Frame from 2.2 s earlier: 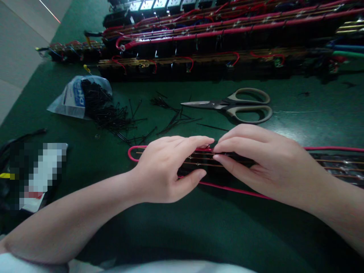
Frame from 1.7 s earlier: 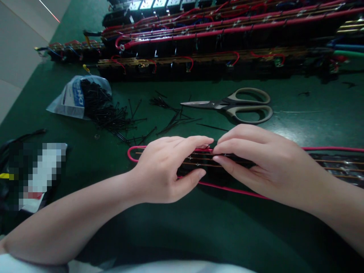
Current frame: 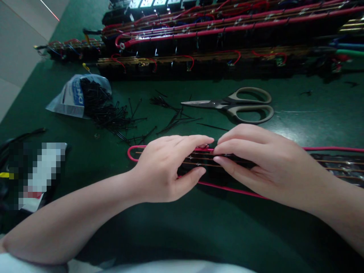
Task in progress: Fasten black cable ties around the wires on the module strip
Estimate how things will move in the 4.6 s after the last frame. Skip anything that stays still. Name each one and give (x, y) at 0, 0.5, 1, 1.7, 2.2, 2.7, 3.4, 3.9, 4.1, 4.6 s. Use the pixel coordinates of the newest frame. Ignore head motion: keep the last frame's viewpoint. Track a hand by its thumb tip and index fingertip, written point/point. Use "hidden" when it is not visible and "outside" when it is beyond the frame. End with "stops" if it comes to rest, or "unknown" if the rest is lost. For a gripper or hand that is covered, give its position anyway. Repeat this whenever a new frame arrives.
right hand: (218, 155)/(213, 161) (218, 155)/(214, 161) (217, 155)/(214, 161) (217, 155)/(212, 161) (220, 154)/(214, 161) (221, 145)/(216, 152) (220, 147)/(218, 154) (221, 148)/(220, 154) (220, 148)/(218, 154) (219, 148)/(216, 153)

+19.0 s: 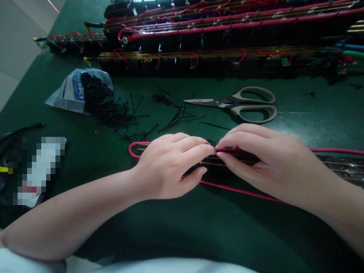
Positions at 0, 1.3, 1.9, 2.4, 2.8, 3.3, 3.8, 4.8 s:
black cable tie: (216, 151) (222, 150) (221, 147) stops
left hand: (204, 165)/(213, 152) (200, 161)/(216, 134) (202, 161)/(215, 144) stops
right hand: (222, 150)/(217, 153) (229, 150)/(224, 159) (230, 154)/(222, 163) (231, 151)/(223, 154) (229, 148)/(220, 153) (228, 148)/(220, 150) stops

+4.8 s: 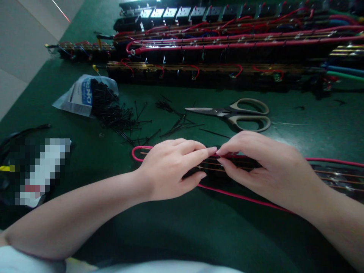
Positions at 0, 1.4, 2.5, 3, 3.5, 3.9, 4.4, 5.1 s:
left hand: (201, 167)/(213, 151) (203, 168)/(214, 151) (204, 168)/(216, 151) (202, 168)/(215, 152) (201, 167)/(214, 154) (205, 167)/(213, 161) (205, 168)/(208, 162) (204, 169)/(206, 162)
right hand: (223, 156)/(216, 158) (225, 156)/(215, 158) (226, 156)/(218, 160) (222, 154)/(218, 158) (221, 152)/(216, 154) (222, 153)/(218, 158) (231, 149)/(229, 156) (218, 153)/(213, 155)

